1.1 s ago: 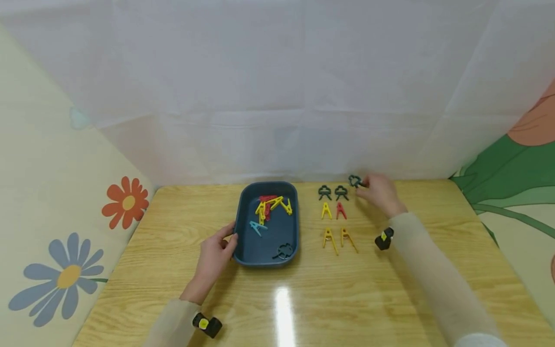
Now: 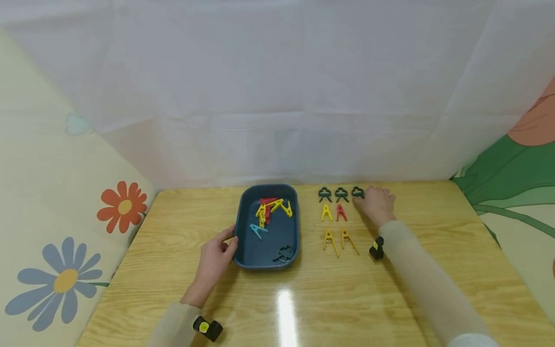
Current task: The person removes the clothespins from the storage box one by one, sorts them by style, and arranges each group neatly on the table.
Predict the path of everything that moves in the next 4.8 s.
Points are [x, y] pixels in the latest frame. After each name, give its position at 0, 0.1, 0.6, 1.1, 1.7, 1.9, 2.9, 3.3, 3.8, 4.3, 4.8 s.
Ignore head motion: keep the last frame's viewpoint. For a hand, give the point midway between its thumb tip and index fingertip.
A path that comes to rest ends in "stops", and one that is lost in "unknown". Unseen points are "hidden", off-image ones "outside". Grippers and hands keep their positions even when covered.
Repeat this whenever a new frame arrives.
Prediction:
right hand: [341, 201] [340, 201] [339, 200] [340, 200] [336, 193] [329, 190] [265, 212] [248, 225] [243, 227] [244, 231] [241, 233]

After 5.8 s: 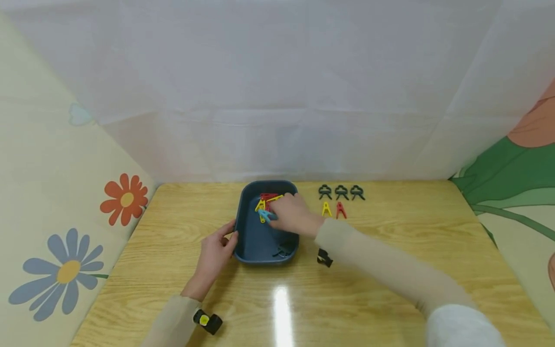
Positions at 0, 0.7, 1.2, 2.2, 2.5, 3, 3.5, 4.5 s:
light blue clothespin: [266, 216] [306, 204] [339, 201] [354, 209] [353, 209] [352, 209] [352, 208] hidden
right hand: [257, 221] [292, 210] [323, 206] [337, 215] [336, 214] [335, 213] [335, 211] [286, 191]

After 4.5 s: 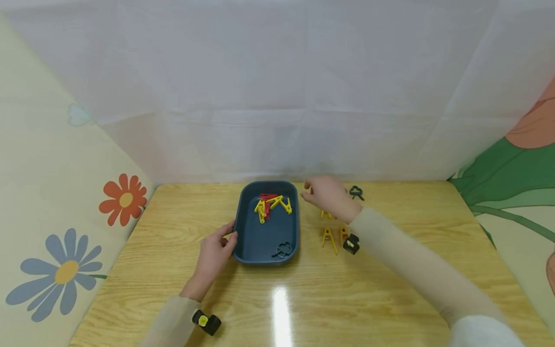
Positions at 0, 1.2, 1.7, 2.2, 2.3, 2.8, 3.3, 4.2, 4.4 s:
right hand: [286, 191] [245, 211] [246, 215] [249, 212] [250, 212] [244, 218] stops

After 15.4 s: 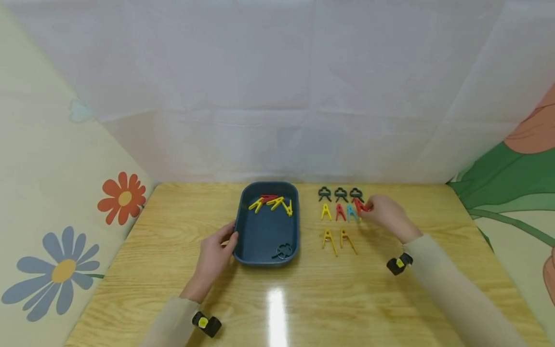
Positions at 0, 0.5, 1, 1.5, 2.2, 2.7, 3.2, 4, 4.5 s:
red clothespin: [360, 205] [375, 209] [375, 211] stops
right hand: [343, 212] [357, 218] [358, 219] [354, 217] [356, 217] [345, 206] [322, 200] [281, 190] [261, 191]

